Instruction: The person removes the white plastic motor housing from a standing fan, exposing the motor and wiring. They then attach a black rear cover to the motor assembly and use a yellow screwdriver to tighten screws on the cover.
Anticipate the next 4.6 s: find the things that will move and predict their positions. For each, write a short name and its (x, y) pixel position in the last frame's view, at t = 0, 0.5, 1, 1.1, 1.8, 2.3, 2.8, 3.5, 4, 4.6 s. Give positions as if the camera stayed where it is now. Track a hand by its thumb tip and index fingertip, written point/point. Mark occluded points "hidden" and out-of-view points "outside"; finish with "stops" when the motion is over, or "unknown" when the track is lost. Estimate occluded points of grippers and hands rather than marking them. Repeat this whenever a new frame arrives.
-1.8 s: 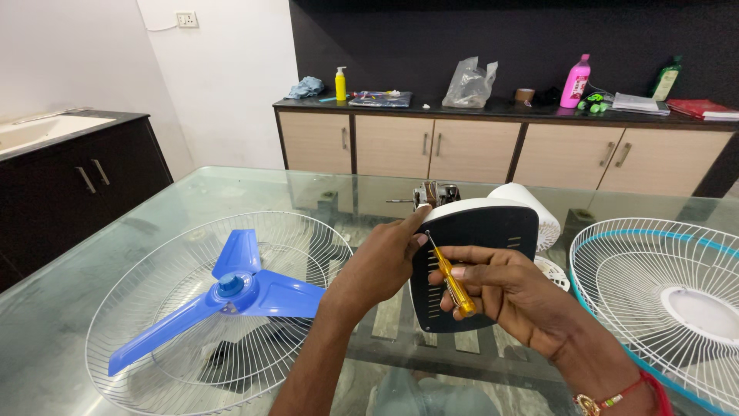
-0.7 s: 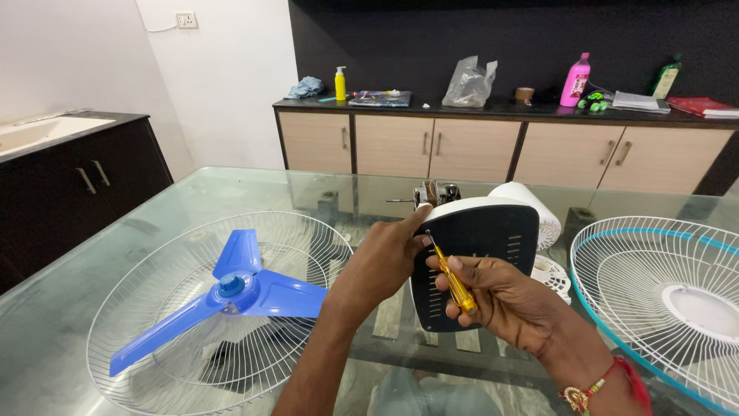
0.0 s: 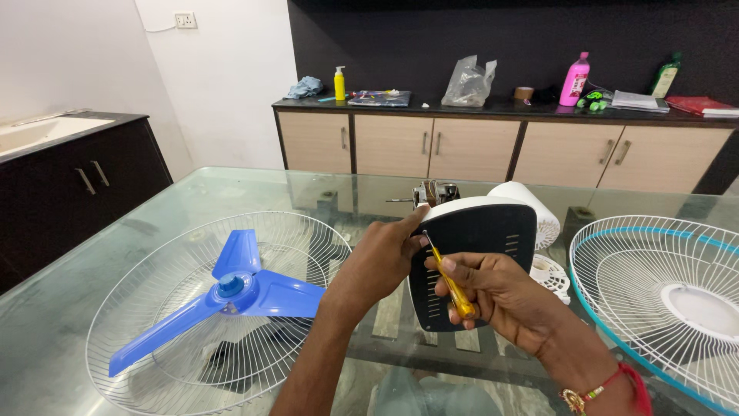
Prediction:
yellow screwdriver: (451, 283) (455, 289) (460, 276) (459, 279) (456, 275) (454, 275) (452, 280) (453, 279) (450, 282) (459, 269)
right hand: (453, 257)/(431, 268) (453, 255)/(431, 270) (464, 259)/(437, 263) (462, 259)/(432, 264) (472, 258)/(440, 263) (467, 256)/(436, 262) (460, 260)/(435, 270) (466, 264)/(440, 263) (457, 276)/(433, 271) (473, 253)/(464, 261)

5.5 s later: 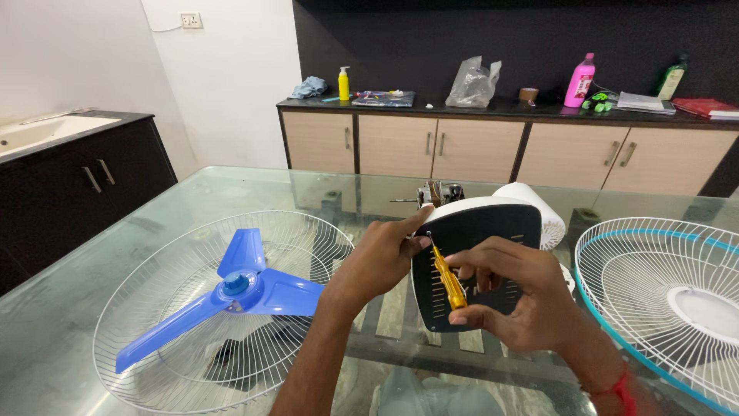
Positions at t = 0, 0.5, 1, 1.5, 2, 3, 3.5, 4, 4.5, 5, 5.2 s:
yellow screwdriver: (449, 280) (454, 277) (459, 272) (458, 274) (461, 269) (460, 268) (462, 268) (459, 272) (461, 268) stops
right hand: (454, 319)/(453, 267) (441, 298)/(450, 273) (454, 298)/(470, 284) (462, 299)/(467, 285) (460, 289)/(472, 277) (459, 287)/(468, 277) (453, 286)/(479, 271) (454, 294)/(464, 282) (463, 293)/(462, 282) (458, 284)/(483, 274) (461, 286)/(479, 278)

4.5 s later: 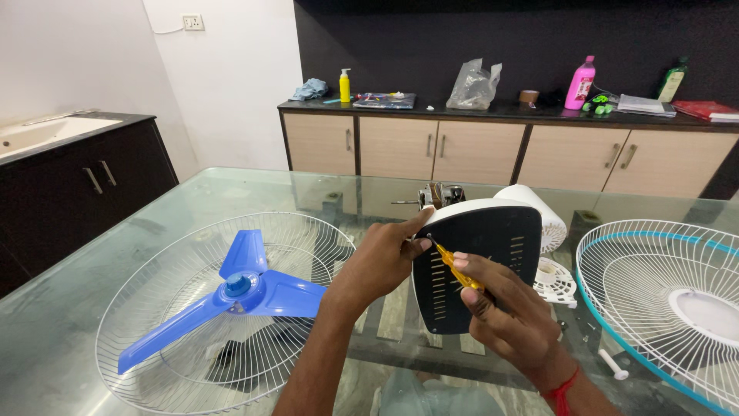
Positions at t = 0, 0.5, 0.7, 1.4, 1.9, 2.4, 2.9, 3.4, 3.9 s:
right hand: (463, 295)/(462, 284) (458, 286)/(483, 276) (461, 288)/(479, 280) (459, 290)/(463, 282) (456, 285)/(460, 270) (457, 283)/(450, 269) (446, 299)/(459, 276) (436, 294)/(450, 269) (448, 280)/(454, 253)

